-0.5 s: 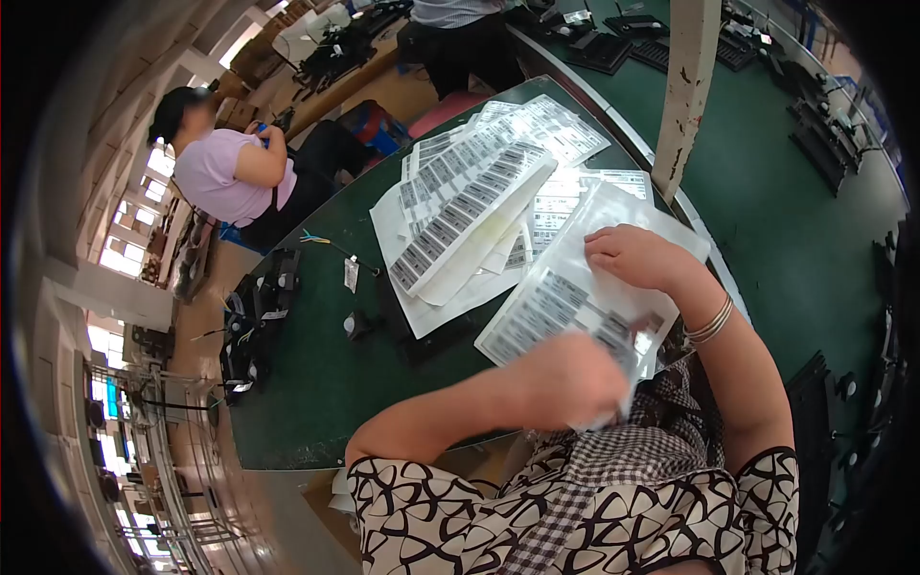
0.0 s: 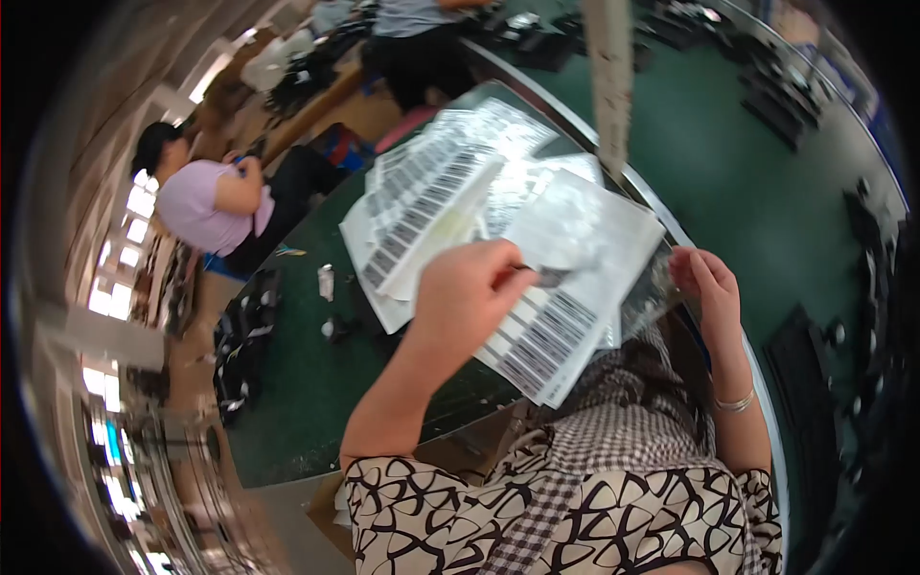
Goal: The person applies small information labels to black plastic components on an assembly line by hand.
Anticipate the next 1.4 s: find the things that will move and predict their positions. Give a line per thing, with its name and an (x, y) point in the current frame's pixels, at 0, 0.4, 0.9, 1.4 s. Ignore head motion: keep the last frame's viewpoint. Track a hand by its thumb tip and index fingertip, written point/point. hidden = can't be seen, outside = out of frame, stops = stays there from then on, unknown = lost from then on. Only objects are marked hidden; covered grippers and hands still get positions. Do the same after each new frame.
silver printed label strip: (563, 273) (639, 300) (723, 287) (724, 363)
black floodlight housing with sensor: (801, 367) (801, 367) (782, 315) (786, 321)
small red-handled tool: (515, 269) (590, 273) (688, 256) (723, 367)
left hand: (529, 280)/(514, 268) (605, 284)/(596, 272) (699, 269)/(696, 256) (713, 376)/(720, 363)
right hand: (688, 254)/(669, 249) (771, 374)/(786, 360) (749, 319)/(766, 300) (747, 337)/(707, 317)

